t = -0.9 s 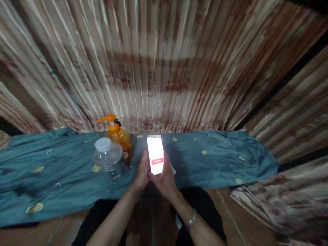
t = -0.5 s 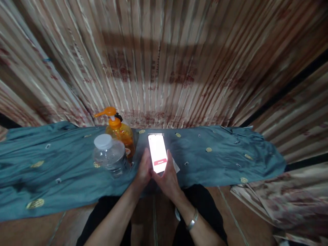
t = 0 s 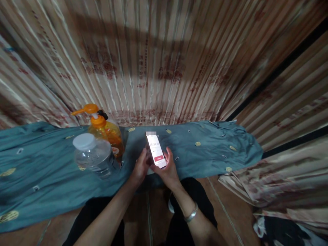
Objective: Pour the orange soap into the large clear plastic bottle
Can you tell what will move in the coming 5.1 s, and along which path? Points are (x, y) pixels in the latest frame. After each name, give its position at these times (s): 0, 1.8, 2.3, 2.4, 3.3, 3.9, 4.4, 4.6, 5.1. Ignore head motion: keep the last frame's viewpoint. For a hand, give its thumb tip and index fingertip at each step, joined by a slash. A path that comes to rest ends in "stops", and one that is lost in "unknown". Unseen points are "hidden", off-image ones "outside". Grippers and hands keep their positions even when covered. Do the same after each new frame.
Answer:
smartphone: (156, 150) (234, 143) (236, 142) (235, 147) stops
large clear plastic bottle: (96, 157) (96, 157) (96, 157) (96, 157) (96, 157) (96, 157) (103, 156) (100, 160) (102, 159)
left hand: (149, 147)/(153, 145) (144, 152)/(149, 151) (145, 154)/(149, 152) (152, 159)/(153, 160) unknown
right hand: (150, 167)/(165, 147) (230, 150)/(242, 146) (228, 146)/(239, 145) (214, 144)/(220, 139) (120, 182)/(113, 173) (140, 164)/(138, 168) (85, 147)/(87, 132) (75, 142)/(88, 141) (75, 146)/(93, 145)

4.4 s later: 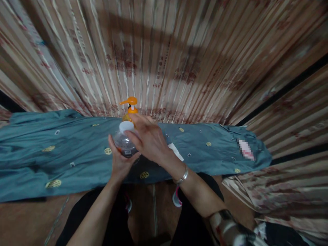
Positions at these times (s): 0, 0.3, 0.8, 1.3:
left hand: (141, 151)/(110, 134) (139, 150)/(118, 137) (139, 149)/(123, 144) (129, 141)/(124, 140)
right hand: (122, 131)/(123, 119) (113, 127)/(121, 127) (113, 129)/(124, 131) (111, 131)/(124, 129)

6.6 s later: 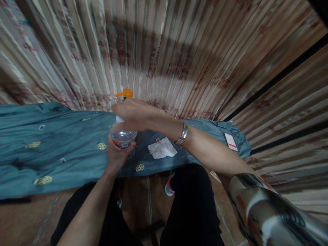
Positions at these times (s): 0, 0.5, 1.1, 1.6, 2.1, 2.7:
white bottle cap: (119, 118) hidden hidden hidden (198, 150) (198, 150)

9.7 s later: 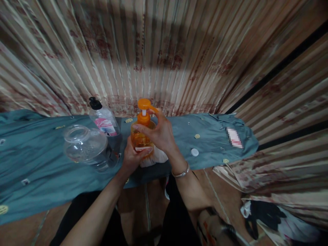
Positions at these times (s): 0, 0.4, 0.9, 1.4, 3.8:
orange pump head: (144, 107) (144, 108) (144, 107) (144, 108) (179, 102)
left hand: (151, 147)/(138, 134) (151, 147)/(139, 134) (151, 147)/(139, 134) (152, 148)/(140, 135) (146, 142)/(143, 135)
right hand: (131, 125)/(141, 110) (127, 128)/(139, 112) (128, 127)/(139, 112) (132, 127)/(140, 110) (177, 109)/(177, 96)

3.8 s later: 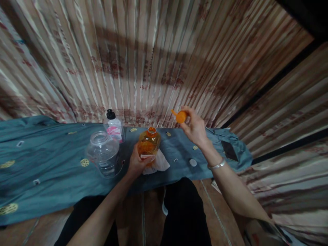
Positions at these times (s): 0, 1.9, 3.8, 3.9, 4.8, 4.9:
large clear plastic bottle: (105, 154) (105, 154) (118, 152) (116, 152) (124, 152) (123, 151)
orange pump head: (181, 117) (181, 147) stops
left hand: (149, 150)/(146, 143) (149, 166)/(136, 148) (125, 169)/(113, 156) (124, 170)/(111, 157) (130, 173)/(118, 159) (129, 173)/(118, 160)
right hand: (179, 122)/(179, 111) (141, 160)/(149, 141) (140, 164)/(147, 148) unknown

